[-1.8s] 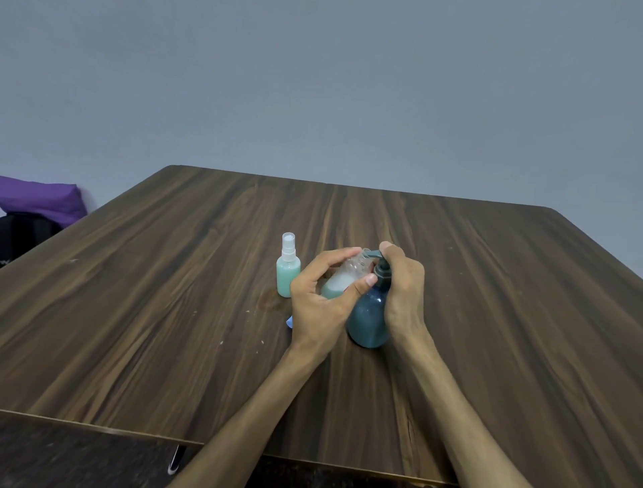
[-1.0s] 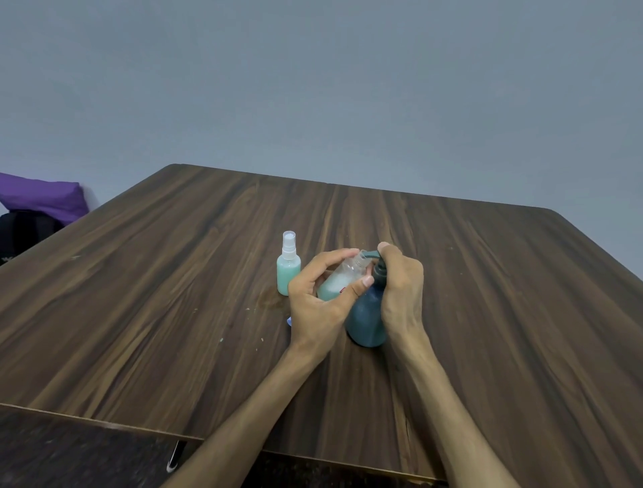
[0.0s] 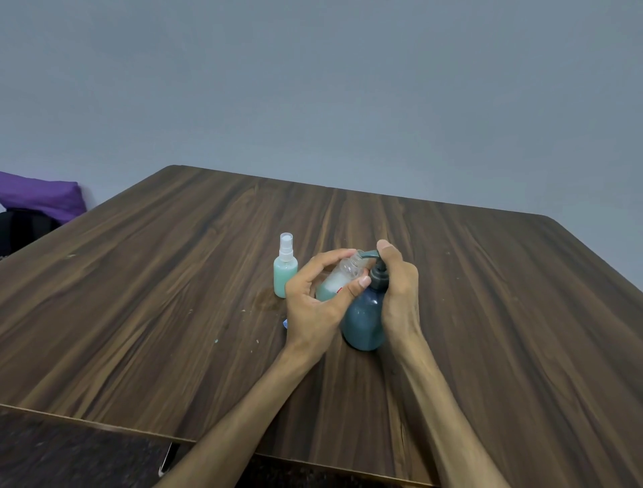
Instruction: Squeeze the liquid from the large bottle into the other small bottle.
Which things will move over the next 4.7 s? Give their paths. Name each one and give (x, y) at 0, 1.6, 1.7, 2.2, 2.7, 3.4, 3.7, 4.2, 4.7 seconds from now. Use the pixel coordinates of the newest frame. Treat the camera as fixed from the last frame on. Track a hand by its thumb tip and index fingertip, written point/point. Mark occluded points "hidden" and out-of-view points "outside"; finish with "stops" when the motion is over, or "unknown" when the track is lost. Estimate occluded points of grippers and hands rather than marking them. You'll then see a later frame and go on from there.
right hand: (376, 243)/(360, 266) (375, 239)/(361, 258) (377, 239)/(361, 259) (372, 236)/(358, 260) (372, 241)/(358, 261) (368, 220)/(356, 234) (357, 225)/(345, 249) (356, 222)/(340, 249) (353, 223)/(339, 249)

